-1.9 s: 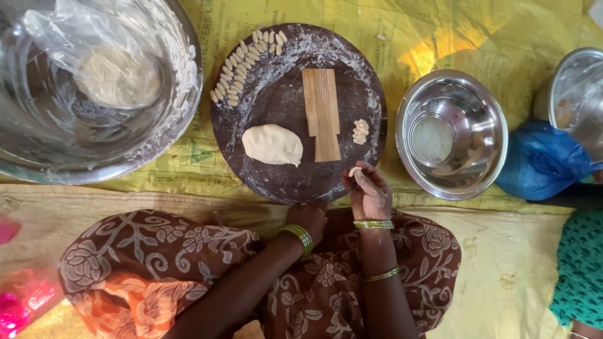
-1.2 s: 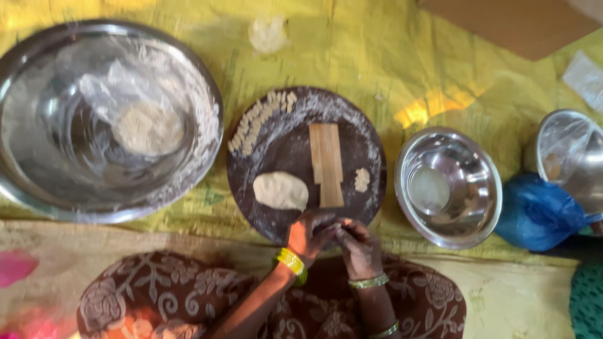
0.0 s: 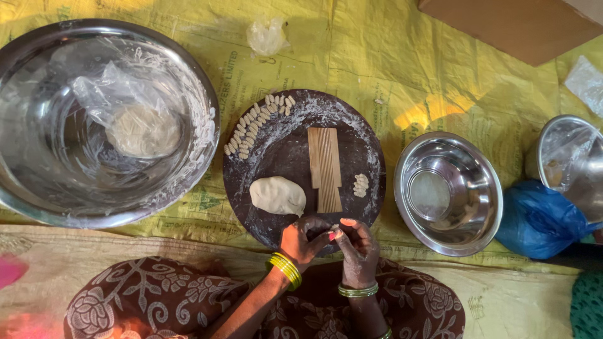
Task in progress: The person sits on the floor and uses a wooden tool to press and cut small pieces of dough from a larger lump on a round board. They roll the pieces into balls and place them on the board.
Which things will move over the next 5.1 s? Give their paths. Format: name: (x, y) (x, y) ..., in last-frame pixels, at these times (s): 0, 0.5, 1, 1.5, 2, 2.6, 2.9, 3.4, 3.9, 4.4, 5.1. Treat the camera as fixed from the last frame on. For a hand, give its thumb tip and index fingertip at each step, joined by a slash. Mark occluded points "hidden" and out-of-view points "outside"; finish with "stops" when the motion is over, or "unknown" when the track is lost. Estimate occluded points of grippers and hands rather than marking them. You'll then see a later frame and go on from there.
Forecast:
small dough piece: (335, 228) (334, 230) hidden hidden hidden (324, 216) hidden hidden hidden hidden hidden
left hand: (331, 234)/(325, 226) (328, 231)/(328, 223) (327, 230)/(326, 224) (327, 234)/(325, 226) (323, 223)/(324, 221) (323, 219)/(324, 218) (322, 221)/(327, 218) (313, 212)/(317, 214) (310, 213)/(313, 217) (309, 213)/(312, 215) (265, 199)/(307, 194)
right hand: (339, 232)/(343, 221) (342, 230)/(340, 222) (337, 235)/(338, 222) (328, 229)/(328, 222) (328, 232)/(331, 216) (332, 228)/(334, 215) (331, 226)/(333, 213) (465, 308)/(481, 300) (335, 216)/(322, 216) (321, 219)/(318, 209) (277, 259)/(285, 217)

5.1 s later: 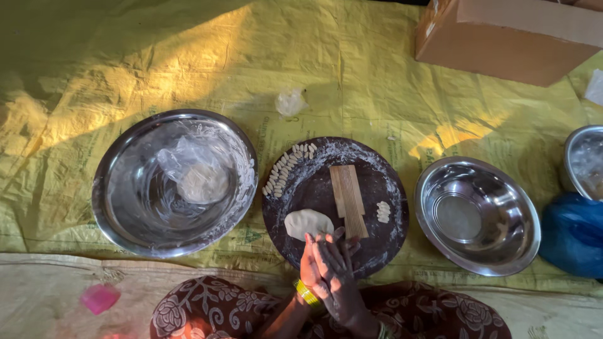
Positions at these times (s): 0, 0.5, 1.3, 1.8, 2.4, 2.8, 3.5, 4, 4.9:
left hand: (306, 236)/(341, 228) (290, 224)/(331, 214) (283, 221)/(326, 208) (294, 226)/(336, 216) (290, 222)/(332, 211) (284, 222)/(326, 208) (287, 227)/(330, 214) (292, 234)/(336, 222) (278, 228)/(319, 212)
right hand: (314, 279)/(317, 243) (321, 297)/(325, 251) (322, 304)/(318, 254) (326, 294)/(322, 250) (329, 291)/(320, 253) (324, 302)/(317, 259) (323, 318)/(321, 271) (322, 306)/(330, 263) (323, 301)/(314, 262)

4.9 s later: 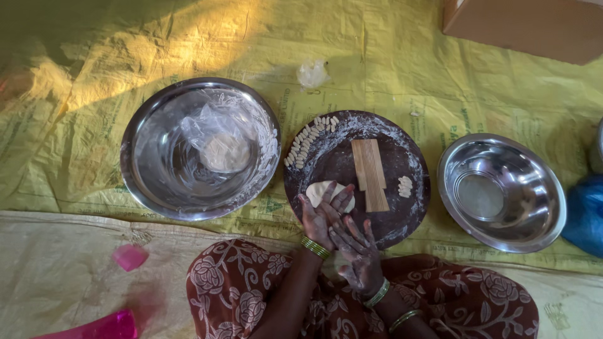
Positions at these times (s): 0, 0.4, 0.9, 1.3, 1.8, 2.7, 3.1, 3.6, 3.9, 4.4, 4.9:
ridged wooden paddle: (370, 174) (370, 174) (370, 174) (370, 174) (370, 174) (370, 174) (370, 174) (370, 174) (370, 174) (374, 180) (362, 221)
large white dough lump: (330, 197) (330, 197) (330, 197) (330, 197) (333, 199) (331, 201) (339, 206) (318, 197) (309, 197) (316, 201) (316, 201)
small dough piece: hidden hidden (403, 206) (381, 212) (388, 215) hidden hidden (383, 215) (394, 213) (416, 214) (415, 212)
left hand: (298, 195)/(337, 183) (304, 198)/(341, 187) (295, 197)/(312, 189) (329, 200)/(343, 192) (366, 224)/(347, 185) (340, 204)/(330, 189) (357, 215)/(358, 213) (324, 199)/(327, 186) (330, 194)/(327, 181) (381, 200)/(363, 182) (365, 253)/(338, 231)
right hand: (342, 264)/(334, 227) (343, 235)/(336, 229) (402, 204)/(390, 207) (381, 211)/(381, 204) (389, 215)/(390, 208) (371, 219)/(370, 214) (366, 225)/(366, 221) (387, 216)/(383, 211) (401, 214)/(394, 210) (417, 219)/(420, 209) (422, 211)/(412, 207)

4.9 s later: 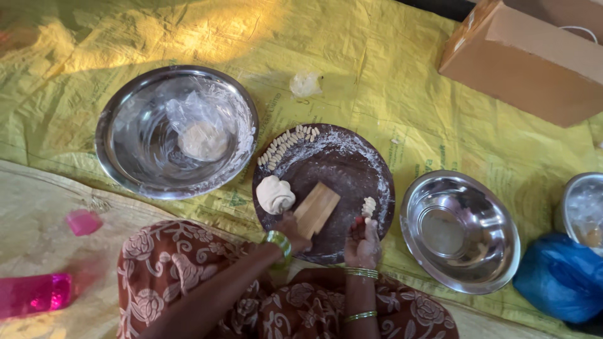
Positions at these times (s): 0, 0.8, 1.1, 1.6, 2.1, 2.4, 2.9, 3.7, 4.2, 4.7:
ridged wooden paddle: (312, 216) (312, 224) (313, 220) (319, 230) (318, 233) (320, 237) (316, 236) (318, 235) (314, 230) (307, 223)
small dough piece: (367, 220) (326, 211) (324, 216) (327, 216) (330, 216) (332, 214) (330, 211) (351, 195) (363, 186) (363, 186)
left hand: (309, 247)/(291, 222) (312, 255)/(311, 252) (319, 247)/(317, 247) (321, 259)/(318, 258) (321, 263)/(315, 261) (322, 267)/(316, 264) (320, 263)/(322, 258) (322, 262)/(319, 262) (319, 257)/(317, 255) (313, 262)/(301, 238)
right hand: (374, 221)/(366, 215) (327, 214)/(327, 210) (326, 219)/(327, 215) (325, 223)/(340, 202) (330, 213)/(339, 207) (335, 209)/(342, 206) (330, 214)/(335, 209) (347, 200)/(350, 198) (385, 203)/(382, 198) (400, 214)/(401, 209)

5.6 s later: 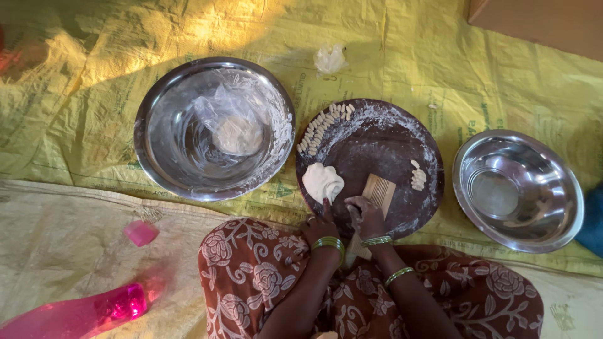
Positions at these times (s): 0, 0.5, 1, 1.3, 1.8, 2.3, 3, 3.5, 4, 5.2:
small dough piece: hidden hidden hidden (336, 204) (358, 203) hidden hidden hidden hidden hidden
left hand: (331, 223)/(323, 199) (333, 227)/(322, 202) (328, 222)/(324, 201) (328, 220)/(325, 190) (332, 224)/(322, 194) (327, 186)/(338, 187) (299, 192)/(335, 176) (303, 190)/(348, 180) (297, 195)/(336, 179) (305, 193)/(340, 180)
right hand: (349, 206)/(348, 201) (331, 194)/(333, 185) (332, 193)/(335, 186) (340, 207)/(342, 204) (366, 201)/(362, 201) (343, 216)/(343, 211) (342, 244)/(329, 229) (346, 228)/(327, 223) (345, 229)/(335, 215) (348, 232)/(338, 223)

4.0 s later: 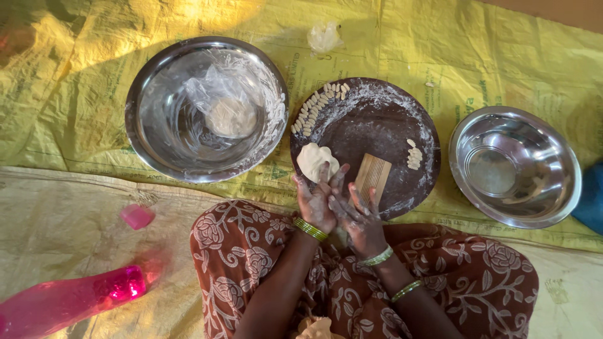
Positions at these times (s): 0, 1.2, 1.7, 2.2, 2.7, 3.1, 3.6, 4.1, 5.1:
ridged wooden paddle: (367, 192) (367, 192) (367, 192) (367, 192) (367, 192) (359, 195) (355, 190) (359, 191) (353, 195)
left hand: (291, 180)/(331, 163) (298, 177)/(335, 163) (303, 178)/(342, 166) (292, 177)/(327, 160) (325, 181)/(340, 178) (344, 188)/(348, 194) (359, 192)/(360, 204) (356, 195)/(362, 202) (323, 181)/(331, 186)
right hand: (341, 213)/(330, 199) (343, 215)/(332, 206) (336, 222)/(336, 204) (343, 214)/(333, 203) (337, 213)/(339, 204) (415, 144)/(415, 141) (415, 145)/(416, 140) (426, 153)/(414, 143) (342, 199)/(334, 190)

